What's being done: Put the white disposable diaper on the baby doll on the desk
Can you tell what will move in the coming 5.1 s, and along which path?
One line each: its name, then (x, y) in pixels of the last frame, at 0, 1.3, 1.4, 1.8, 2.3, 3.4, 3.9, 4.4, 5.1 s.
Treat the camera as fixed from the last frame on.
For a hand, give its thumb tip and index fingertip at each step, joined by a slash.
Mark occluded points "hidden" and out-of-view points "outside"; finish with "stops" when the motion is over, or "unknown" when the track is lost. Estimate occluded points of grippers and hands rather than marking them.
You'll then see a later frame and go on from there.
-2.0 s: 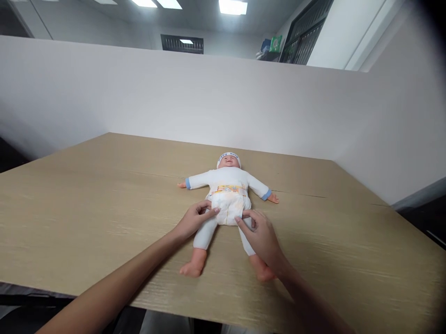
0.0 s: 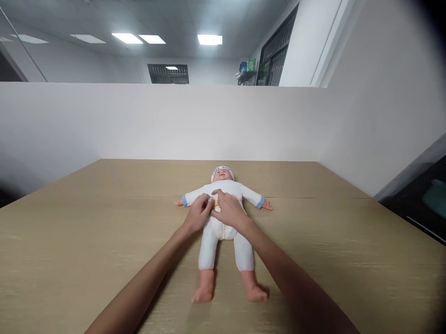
baby doll in white outfit: (225, 195) (225, 195) (225, 195) (225, 195) (225, 195) (225, 200) (230, 217) outside outside
white disposable diaper: (225, 223) (226, 220) (225, 220) (225, 219) (225, 220) (227, 220) (237, 240) outside outside
left hand: (212, 199)/(208, 208) (220, 203)/(208, 205) (218, 203)/(209, 205) (207, 203)/(213, 198) (210, 206)/(221, 203) (204, 197)/(204, 187) (204, 213)/(196, 208) outside outside
right hand: (213, 207)/(212, 195) (237, 200)/(242, 203) (233, 205)/(241, 209) (237, 201)/(242, 208) (230, 201)/(237, 206) (251, 201)/(252, 185) (252, 204)/(249, 198) outside outside

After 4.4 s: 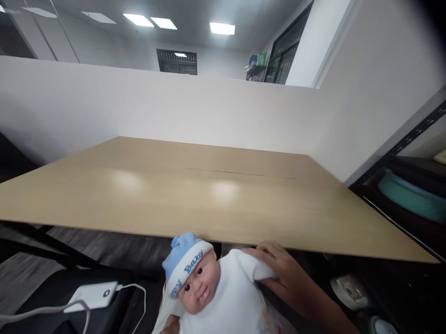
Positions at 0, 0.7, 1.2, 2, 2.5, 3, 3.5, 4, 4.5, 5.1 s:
baby doll in white outfit: (233, 304) (211, 326) (212, 314) (216, 304) (211, 309) (201, 321) stops
white disposable diaper: (273, 323) outside outside hidden hidden (254, 277) (238, 263) (241, 270) (238, 267) (235, 263)
left hand: (201, 303)/(200, 283) outside/(200, 318) outside outside outside/(277, 320) outside outside outside outside outside
right hand: (258, 274)/(243, 251) (253, 318)/(249, 318) (253, 294)/(254, 302) unknown

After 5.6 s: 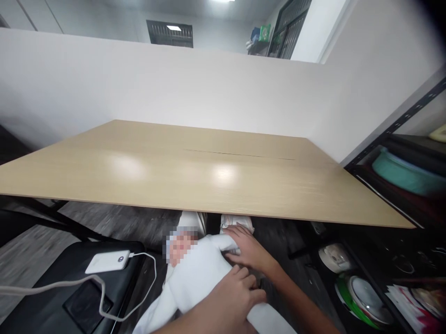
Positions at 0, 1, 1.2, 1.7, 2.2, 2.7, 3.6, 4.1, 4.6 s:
baby doll in white outfit: (202, 280) (234, 215) (233, 208) (229, 178) (225, 153) (224, 148) stops
white disposable diaper: (236, 225) (236, 225) (236, 225) (236, 225) (236, 225) (236, 225) (236, 225) (241, 246) (240, 233)
left hand: outside/(260, 301) (204, 206)/(202, 190) (204, 199)/(201, 186) (204, 172)/(197, 169) (204, 148)/(199, 143) (200, 146)/(198, 141) unknown
right hand: (229, 255)/(223, 233) (263, 195)/(260, 191) (264, 196)/(262, 190) (251, 175)/(251, 170) (246, 154)/(246, 150) (246, 151)/(249, 145) unknown

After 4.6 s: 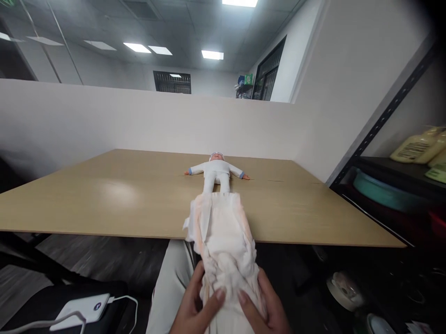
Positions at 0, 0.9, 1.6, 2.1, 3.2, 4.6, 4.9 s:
baby doll in white outfit: (217, 173) (217, 173) (217, 173) (216, 170) (214, 164) (215, 171) (215, 171)
white disposable diaper: (226, 260) (222, 262) (215, 238) (216, 228) hidden (216, 194) (217, 182)
left hand: (219, 292)/(217, 263) (217, 265)/(215, 257) (207, 197)/(227, 193) (222, 186)/(230, 183) (219, 175)/(226, 169) (207, 197)/(210, 191) (209, 174)/(210, 176)
right hand: (242, 293)/(250, 271) (210, 240)/(208, 222) (207, 233)/(206, 212) (209, 225)/(209, 207) unknown

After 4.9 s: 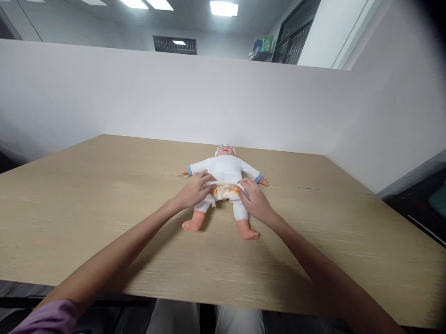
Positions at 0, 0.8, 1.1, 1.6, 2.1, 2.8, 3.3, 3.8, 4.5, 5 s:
white disposable diaper: (226, 192) (224, 194) (224, 195) (224, 202) (223, 202) (223, 196) (219, 199) (220, 198) stops
left hand: (214, 186)/(216, 186) (217, 174)/(216, 177) (214, 163)/(213, 163) (244, 193)/(241, 184) (242, 193)/(241, 179) (213, 183)/(213, 177) (195, 193)/(189, 194) (206, 175)/(202, 183) (215, 179)/(212, 179) (217, 211)/(216, 216)
right hand: (239, 189)/(235, 191) (238, 177)/(236, 181) (251, 185)/(252, 187) (251, 197)/(256, 201) (237, 179)/(243, 187) (240, 199)/(235, 182) (210, 183)/(216, 182) (209, 184)/(217, 184) (219, 179)/(222, 181) (224, 217)/(224, 215)

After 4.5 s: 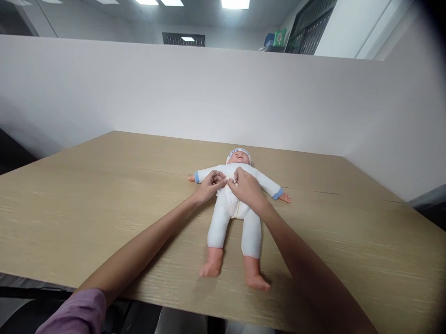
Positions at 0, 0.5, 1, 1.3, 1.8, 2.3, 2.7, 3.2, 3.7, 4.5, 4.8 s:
baby doll in white outfit: (237, 184) (237, 184) (237, 184) (237, 184) (237, 184) (237, 184) (237, 184) (237, 184) (236, 184) outside outside
white disposable diaper: (236, 201) (237, 198) (238, 198) (238, 199) (238, 199) (237, 201) (238, 202) (237, 202) (236, 201) outside outside
left hand: (230, 180)/(224, 179) (233, 216)/(231, 221) (236, 213)/(223, 215) (234, 214)/(224, 217) (233, 214)/(228, 214) (233, 211)/(220, 201) (235, 212)/(231, 209) (233, 206)/(227, 207) (213, 182)/(207, 172) outside unknown
right hand: (232, 179)/(235, 181) (241, 223)/(241, 220) (243, 221)/(246, 225) (243, 226)/(241, 222) (241, 227)/(242, 221) (247, 215)/(254, 210) (245, 215)/(247, 215) (250, 212)/(251, 215) (266, 190)/(273, 178) outside/(304, 310) outside

